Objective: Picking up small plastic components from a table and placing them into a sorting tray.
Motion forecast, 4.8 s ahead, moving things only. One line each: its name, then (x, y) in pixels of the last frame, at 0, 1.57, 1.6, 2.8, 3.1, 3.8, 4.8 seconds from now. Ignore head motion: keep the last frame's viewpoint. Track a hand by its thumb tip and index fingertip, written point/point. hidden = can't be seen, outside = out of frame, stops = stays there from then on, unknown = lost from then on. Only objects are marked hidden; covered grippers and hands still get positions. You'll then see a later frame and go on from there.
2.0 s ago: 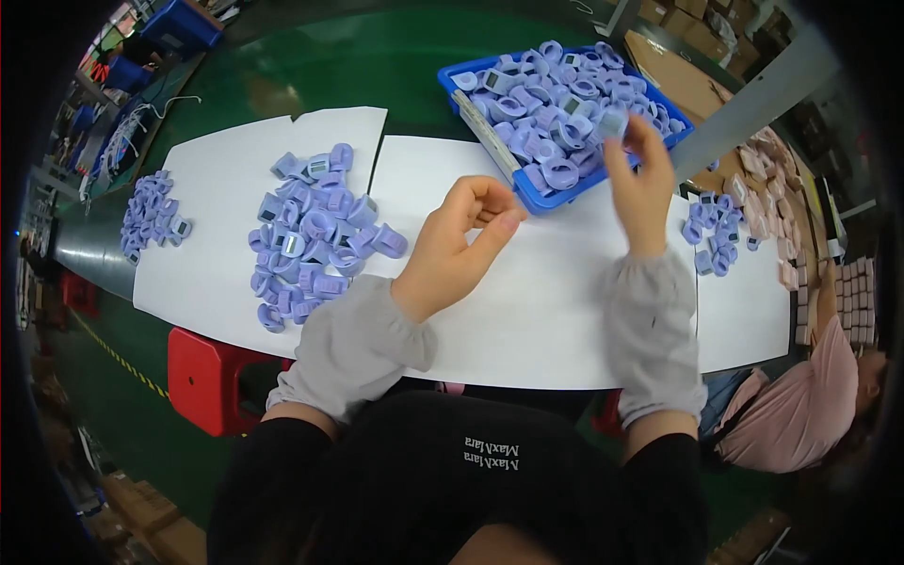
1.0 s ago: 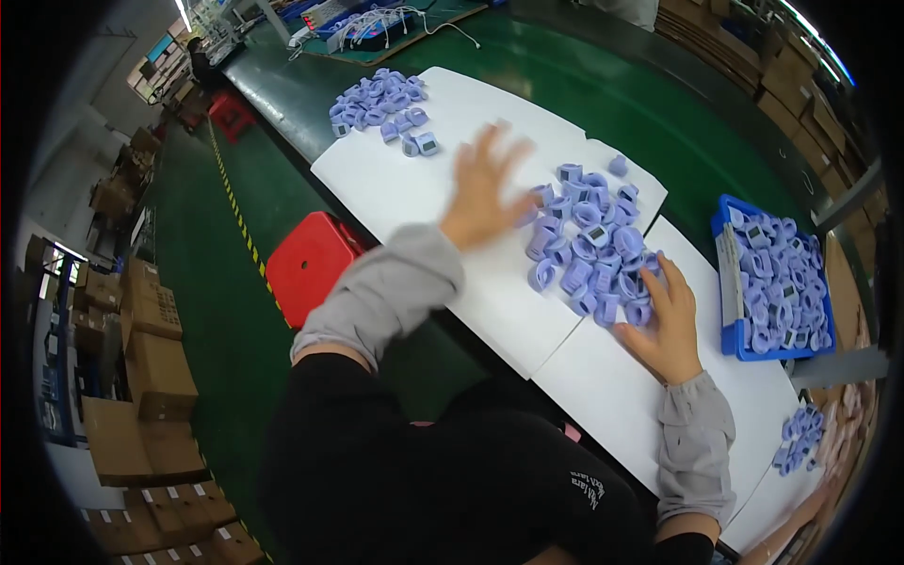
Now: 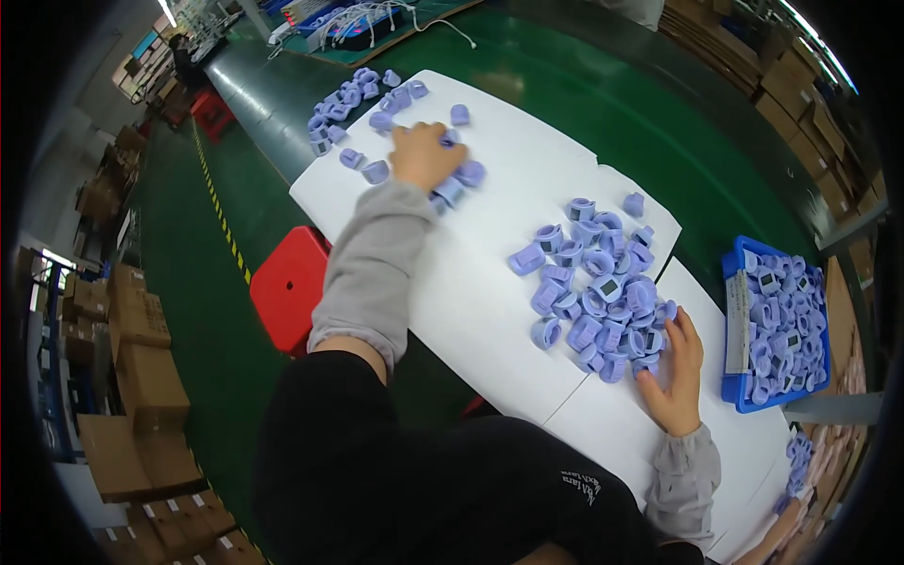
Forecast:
lavender digital ring counter: hidden hidden hidden (727, 438) (762, 453) (746, 437) (747, 443)
small bunch of lavender counters: (435, 167) (505, 193) (506, 195) hidden hidden hidden hidden
left hand: (459, 152)/(444, 135) (537, 150)/(545, 155) (543, 156)/(553, 162) (665, 464)/(665, 458) (709, 411)/(706, 405) (708, 428)/(716, 417) (708, 436)/(716, 427)
right hand: (643, 372)/(671, 321) (649, 376)/(673, 327) (650, 376)/(674, 327) (695, 427)/(716, 395) (737, 438)/(757, 413) (712, 442)/(735, 404) (714, 440)/(733, 411)

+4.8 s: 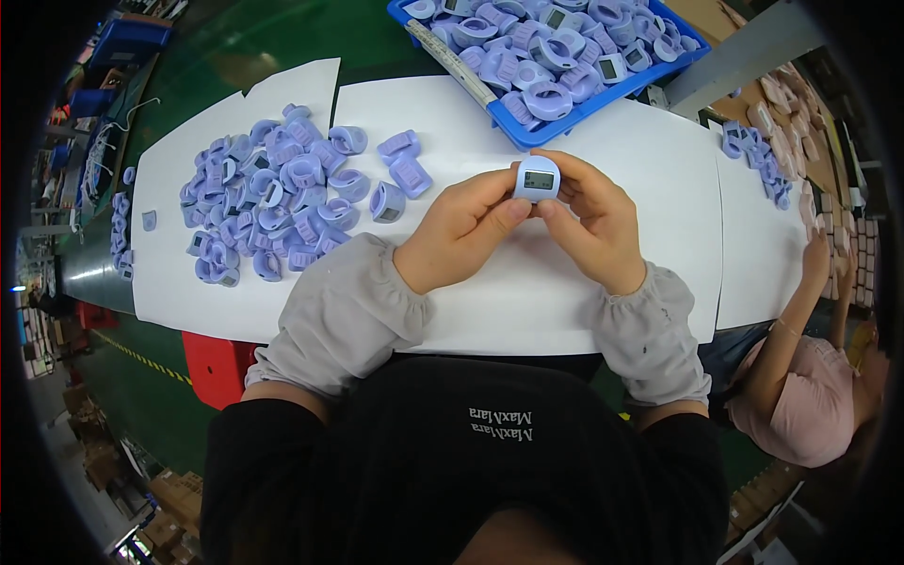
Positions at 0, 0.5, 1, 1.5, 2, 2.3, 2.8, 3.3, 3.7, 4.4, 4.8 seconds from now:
lavender digital ring counter: (537, 179) (537, 180) (534, 177) (625, 130) (762, 221) (762, 221) (762, 221) (762, 221) (762, 221) (762, 221) hidden
lavender digital ring counter: (410, 175) (410, 175) (410, 175) (450, 177) (496, 182) (524, 213) (527, 172) (533, 177) (536, 175) (535, 175) (687, 123)
left hand: (524, 208)/(539, 189) (528, 208)/(541, 184) (526, 205)/(542, 180) (432, 184)/(459, 160) (473, 176)/(491, 155) (507, 189)/(518, 163) (517, 199)/(539, 181) (516, 204)/(541, 181) (519, 205)/(541, 177) (516, 197)/(543, 187) (389, 136)/(378, 106)
right hand: (541, 207)/(534, 154) (545, 207)/(537, 152) (537, 211)/(532, 153) (607, 150)/(604, 119) (569, 199)/(559, 141) (516, 246)/(501, 189) (528, 213)/(531, 139) (535, 212)/(531, 146) (538, 206)/(532, 152) (530, 209)/(531, 151) (693, 127)/(671, 111)

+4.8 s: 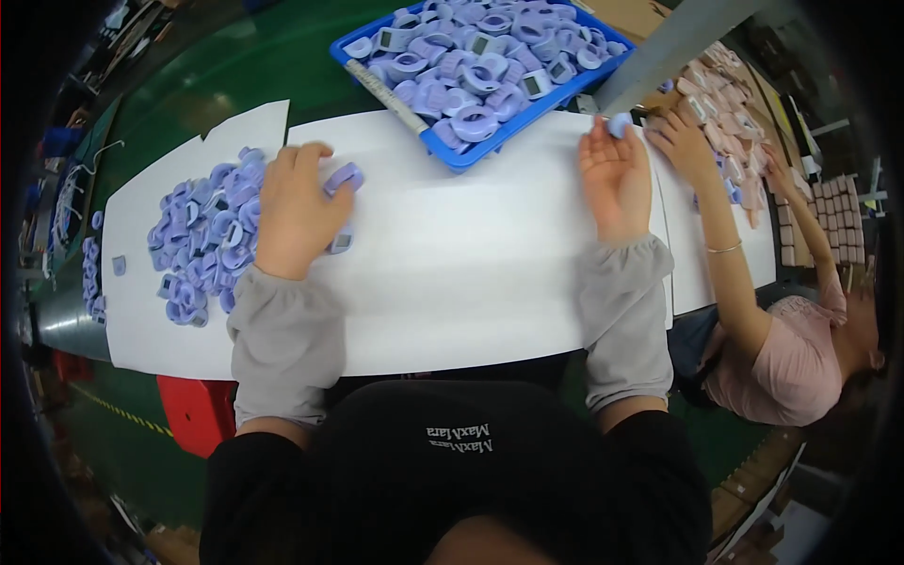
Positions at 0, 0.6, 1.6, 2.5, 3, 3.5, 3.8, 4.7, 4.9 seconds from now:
lavender digital ring counter: (343, 179) (456, 223) (465, 198) stops
left hand: (336, 172)/(324, 145) (438, 210)/(453, 195) (451, 222)/(476, 199) stops
right hand: (623, 128)/(602, 116) (461, 252)/(437, 193) (475, 230)/(461, 165) (475, 223)/(467, 171) stops

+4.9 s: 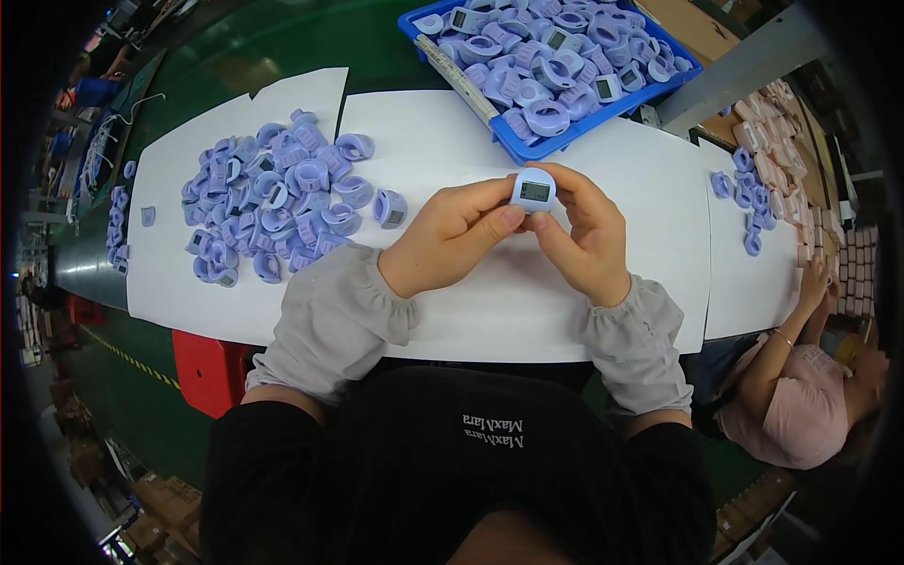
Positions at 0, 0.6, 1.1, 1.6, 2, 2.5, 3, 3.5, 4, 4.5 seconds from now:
lavender digital ring counter: (388, 209) (388, 209) (388, 209) (403, 201) (536, 190) stops
left hand: (515, 211)/(540, 196) (514, 214)/(535, 190) (511, 201)/(522, 187) (407, 214)/(385, 205) (529, 212)/(524, 176) (516, 209)/(532, 199) (515, 214)/(536, 197) stops
right hand: (532, 218)/(532, 165) (531, 221)/(529, 159) (542, 206)/(545, 156) (725, 158)/(724, 144) (565, 202)/(553, 163) (525, 218)/(532, 173) (524, 228)/(524, 168) (525, 227)/(525, 164) (536, 218)/(531, 168) unknown

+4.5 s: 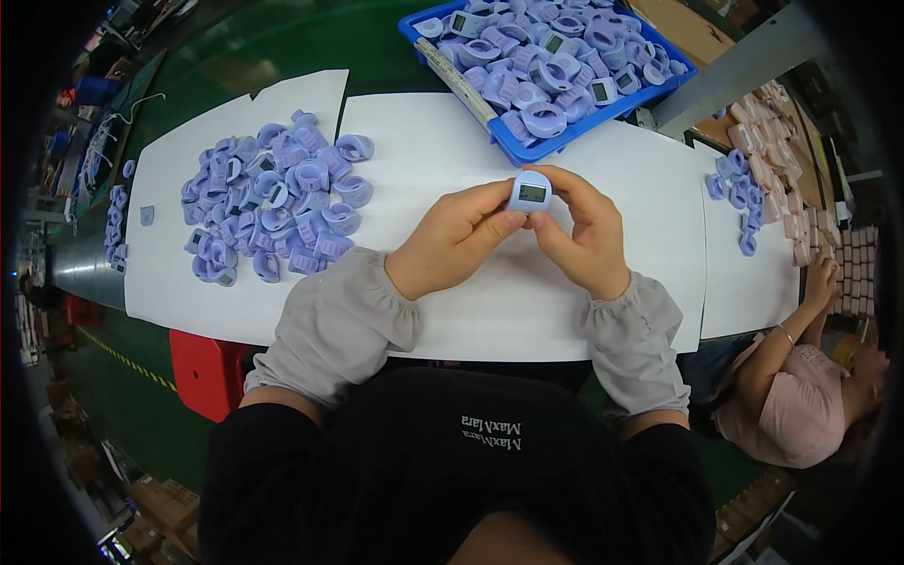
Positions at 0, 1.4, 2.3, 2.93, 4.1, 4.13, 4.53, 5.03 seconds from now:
lavender digital ring counter: (355, 148) (362, 115) (518, 179) (520, 182) stops
left hand: (518, 216)/(535, 198) (372, 126)/(366, 132) (505, 200)/(526, 184) (508, 210)/(523, 189) stops

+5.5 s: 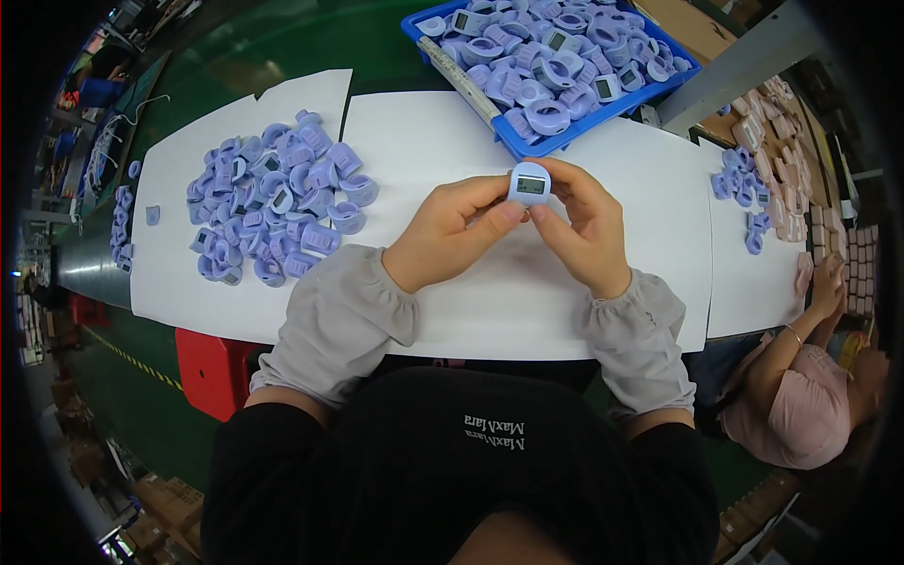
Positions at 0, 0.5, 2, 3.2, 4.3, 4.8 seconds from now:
lavender digital ring counter: (528, 185) (529, 187) (527, 186) (545, 175) hidden hidden
lavender digital ring counter: (359, 189) (359, 189) (359, 189) (359, 189) (516, 173) (515, 168)
left hand: (515, 210)/(535, 190) (514, 205)/(534, 193) (517, 214)/(532, 191) (510, 208)/(507, 194) (503, 184)/(521, 175) (508, 190)/(509, 158)
right hand: (533, 213)/(529, 160) (533, 214)/(529, 167) (535, 215)/(530, 166) (552, 200)/(540, 159) (609, 143)/(600, 115) (523, 196)/(528, 163)

